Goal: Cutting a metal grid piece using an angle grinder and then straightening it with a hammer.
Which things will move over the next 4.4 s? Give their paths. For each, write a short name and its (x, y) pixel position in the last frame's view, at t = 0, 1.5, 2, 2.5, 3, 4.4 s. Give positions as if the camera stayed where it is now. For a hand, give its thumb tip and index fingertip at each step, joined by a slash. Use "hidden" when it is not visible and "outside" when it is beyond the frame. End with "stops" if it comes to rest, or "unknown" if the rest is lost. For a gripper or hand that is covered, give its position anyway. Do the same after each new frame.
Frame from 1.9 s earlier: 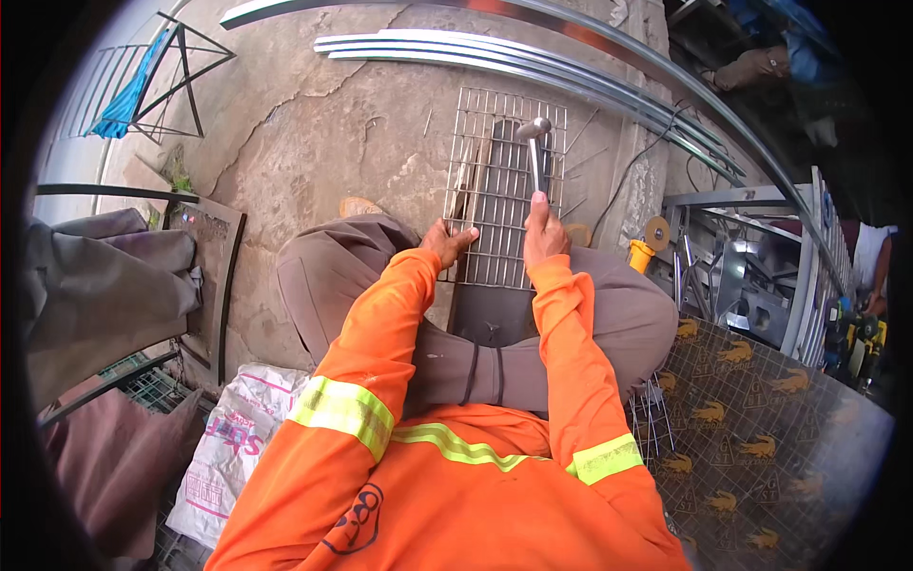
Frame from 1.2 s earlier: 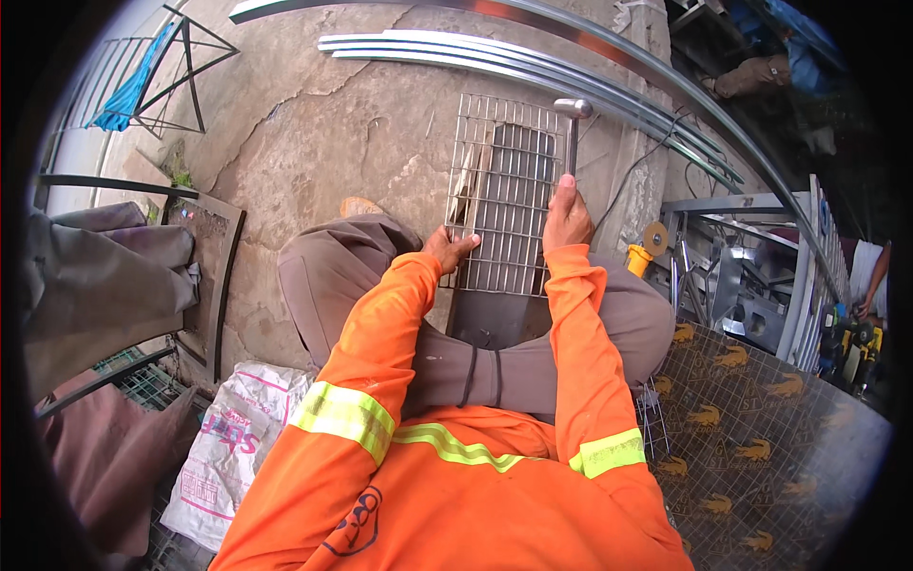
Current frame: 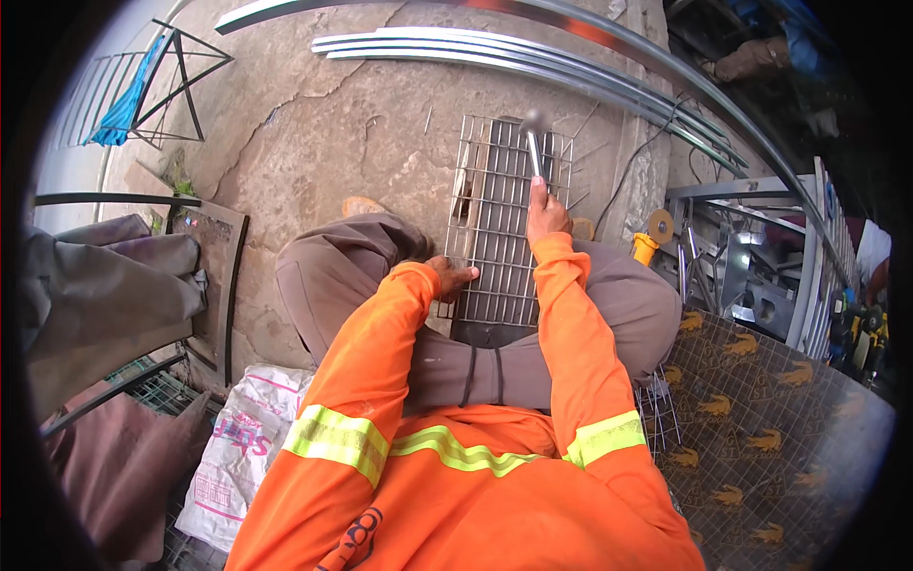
metal wire grid panel: (506, 217) (508, 183) (509, 177) (508, 173) (510, 162) (514, 230)
steel hammer: (535, 146) (543, 159) (541, 174) (527, 176) (548, 205) (633, 245)
left hand: (474, 271)/(451, 285) (479, 229)/(458, 236) (482, 223)/(459, 230) (483, 216)/(458, 225) (486, 208)/(464, 211) (408, 194)/(434, 224)
right hand: (533, 184)/(529, 210) (546, 194)/(536, 228) (539, 226)/(532, 247) (539, 216)/(533, 241) (540, 247)/(533, 266) (631, 295)/(607, 325)

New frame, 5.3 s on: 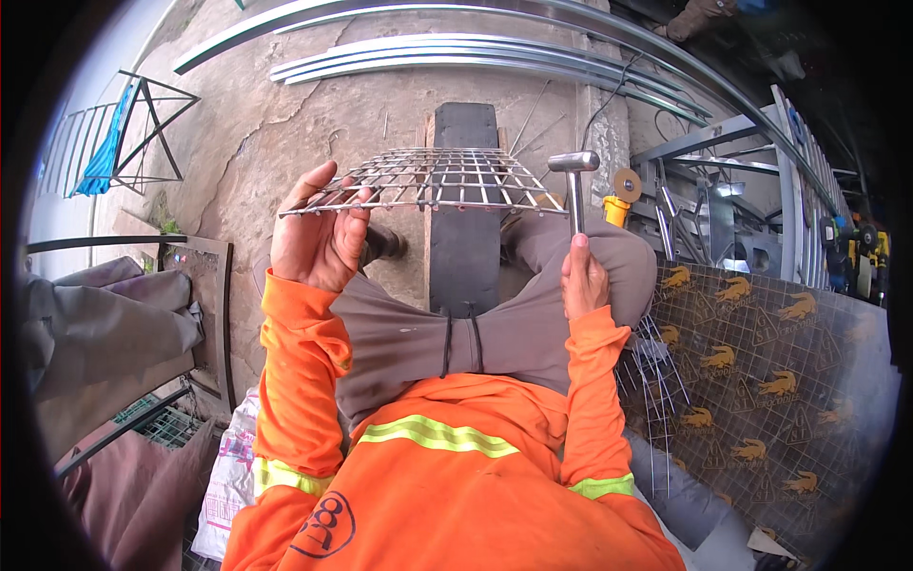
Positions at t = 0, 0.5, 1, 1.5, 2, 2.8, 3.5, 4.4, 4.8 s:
metal wire grid panel: (428, 179) (424, 175) (433, 176) (424, 192) (397, 180) (429, 162) (419, 136) (404, 128) (402, 124)
steel hammer: (575, 190) (574, 190) (573, 190) (568, 188) (566, 185) (569, 186) (534, 150) (539, 142) (503, 129)
right hand: (583, 239)/(568, 278) (583, 237)/(570, 276) (582, 239)/(567, 277) (578, 238)/(560, 271) (576, 236)/(557, 265) (577, 238)/(558, 271) (531, 196)/(511, 222) (529, 190)/(517, 211) (501, 179)/(494, 204)

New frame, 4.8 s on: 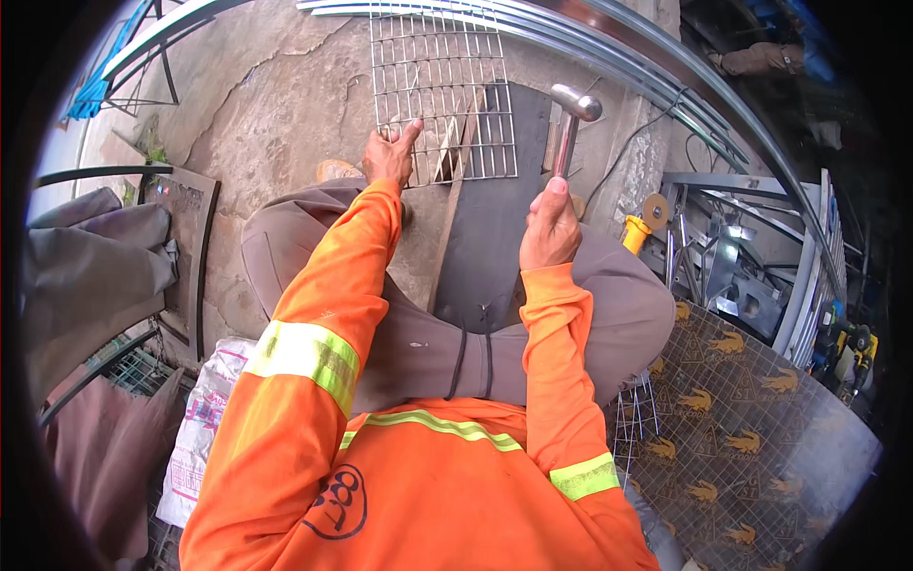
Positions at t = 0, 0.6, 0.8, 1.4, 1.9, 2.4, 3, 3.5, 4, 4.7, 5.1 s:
metal wire grid panel: (442, 89) (441, 89) (441, 88) (439, 87) (441, 90) (454, 115) stops
steel hammer: (568, 134) (532, 152) (586, 131) (544, 163) (537, 142) (537, 174) (580, 151) (557, 137) (569, 131) (576, 114) (573, 134)
left hand: (419, 127)/(391, 142) (419, 125)/(396, 144) (419, 127)/(392, 141) (420, 126)/(397, 144) (420, 129)/(394, 145) (428, 157)/(402, 175) stops
right hand: (552, 192)/(533, 211) (553, 176)/(535, 204) (573, 183)/(548, 201) (541, 203)/(526, 231) (551, 176)/(537, 187) (536, 210)/(529, 232) (562, 192)/(540, 208) (554, 177)/(537, 212) (556, 175)/(536, 195) (553, 161)/(532, 186) (560, 170)/(540, 202)

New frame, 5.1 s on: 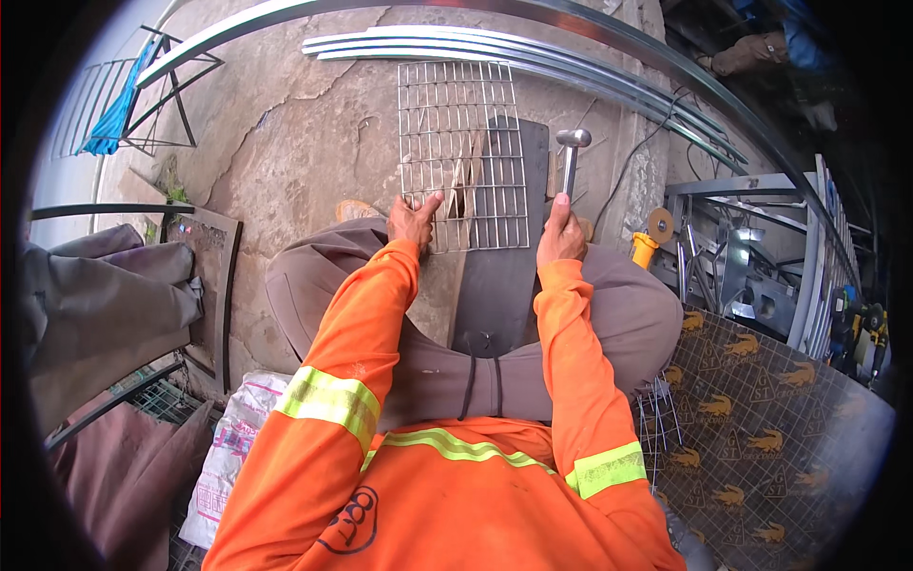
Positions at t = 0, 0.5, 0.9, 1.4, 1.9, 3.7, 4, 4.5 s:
metal wire grid panel: (461, 151) (461, 151) (462, 158) (465, 184) (467, 182) (470, 178) (471, 180) (469, 188)
steel hammer: (571, 161) (551, 159) (547, 154) (545, 206) (602, 165) (544, 172) (567, 166) (588, 146)
right hand: (561, 197)/(546, 229) (537, 189)/(532, 225) (549, 192)/(536, 217) (551, 236)/(540, 274) (586, 217)/(567, 241) (554, 197)/(545, 226) (557, 190)/(548, 226) (580, 182)/(564, 214)

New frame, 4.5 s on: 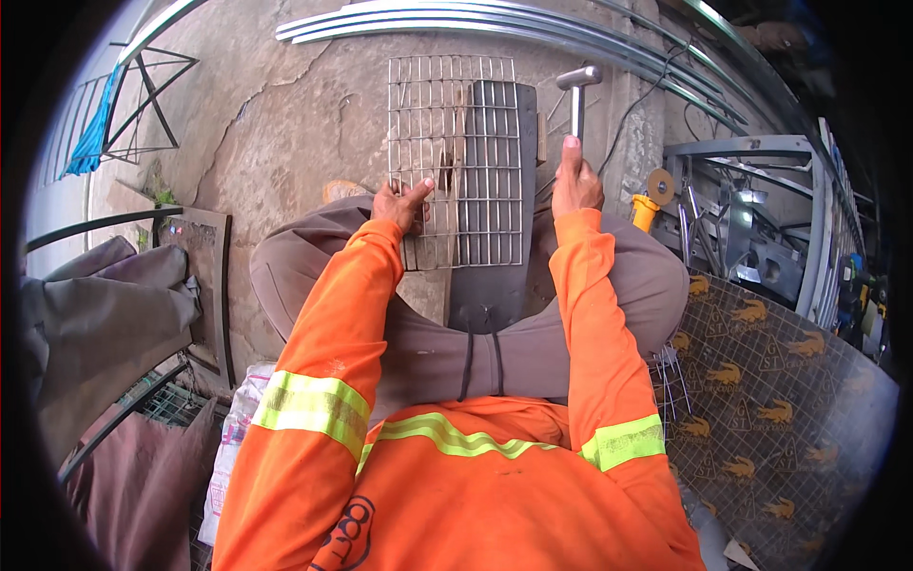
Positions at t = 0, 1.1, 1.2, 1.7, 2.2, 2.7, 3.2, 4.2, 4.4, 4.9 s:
metal wire grid panel: (455, 157) (459, 162) (458, 166) (461, 180) (461, 181) (459, 191) (456, 197) (460, 144) (467, 166) (450, 161)
steel hammer: (578, 104) (548, 107) (571, 88) (569, 97) (570, 111) (626, 94) (567, 106) (646, 183) (599, 181) (588, 179)
left hand: (432, 181)/(406, 191) (434, 187)/(412, 199) (435, 190)/(415, 204) (436, 206)/(412, 219) (436, 207)/(414, 218) (437, 210)/(420, 219) (432, 217)/(417, 227) (361, 118)/(398, 118) (348, 142)/(406, 147) (342, 155)/(378, 155)
right hand: (571, 142)/(557, 178) (548, 143)/(550, 181) (567, 135)/(561, 163) (563, 142)/(555, 161) (563, 143)/(558, 176) (610, 144)/(582, 166) (567, 137)/(555, 166) (642, 224)/(606, 253) (603, 227)/(576, 252) (588, 222)/(571, 245)

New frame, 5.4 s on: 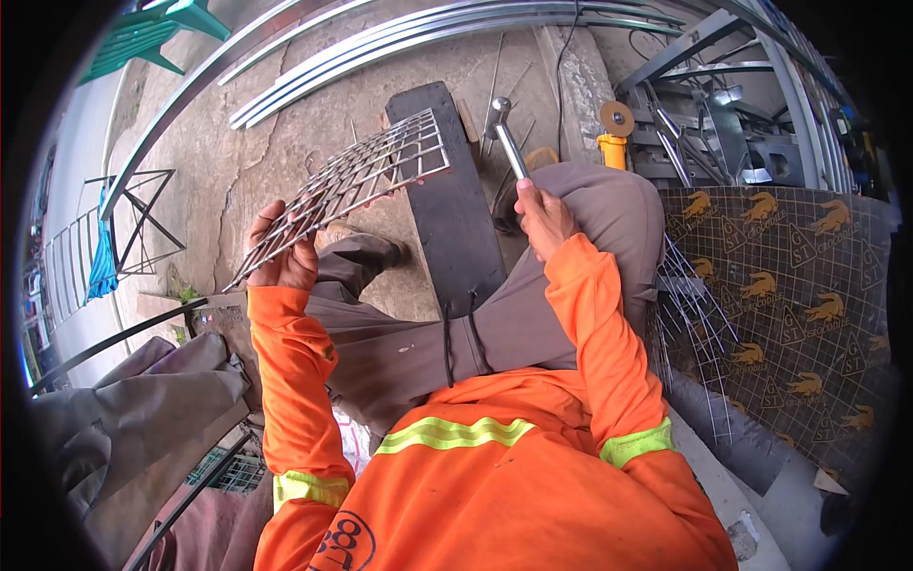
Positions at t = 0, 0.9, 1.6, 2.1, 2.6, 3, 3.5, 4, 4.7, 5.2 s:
metal wire grid panel: (349, 178) (381, 156) (381, 155) (381, 155) (381, 156) (362, 175) (366, 199) (360, 197) (366, 201) (373, 156)
steel hammer: (506, 141) (466, 54) (436, 97) (449, 71) (447, 78) (490, 171) (483, 151) (474, 163) (485, 177) (493, 133)
left hand: (274, 209)/(298, 197) (368, 184)/(353, 198) (371, 185)/(356, 198) (371, 184)/(355, 200) (369, 184)/(355, 196) (299, 206)/(315, 200) (282, 237)/(307, 233) (283, 230)/(304, 224) (284, 237)/(305, 229) (352, 189)/(350, 175)
right hand: (522, 181)/(524, 210) (476, 119)/(471, 150) (452, 138)/(473, 168) (453, 110)/(461, 134) (461, 106)/(473, 145) (506, 193)/(518, 221) (504, 188)/(515, 207) (494, 194)/(508, 213) (496, 192)/(509, 212) (509, 170)/(516, 199)

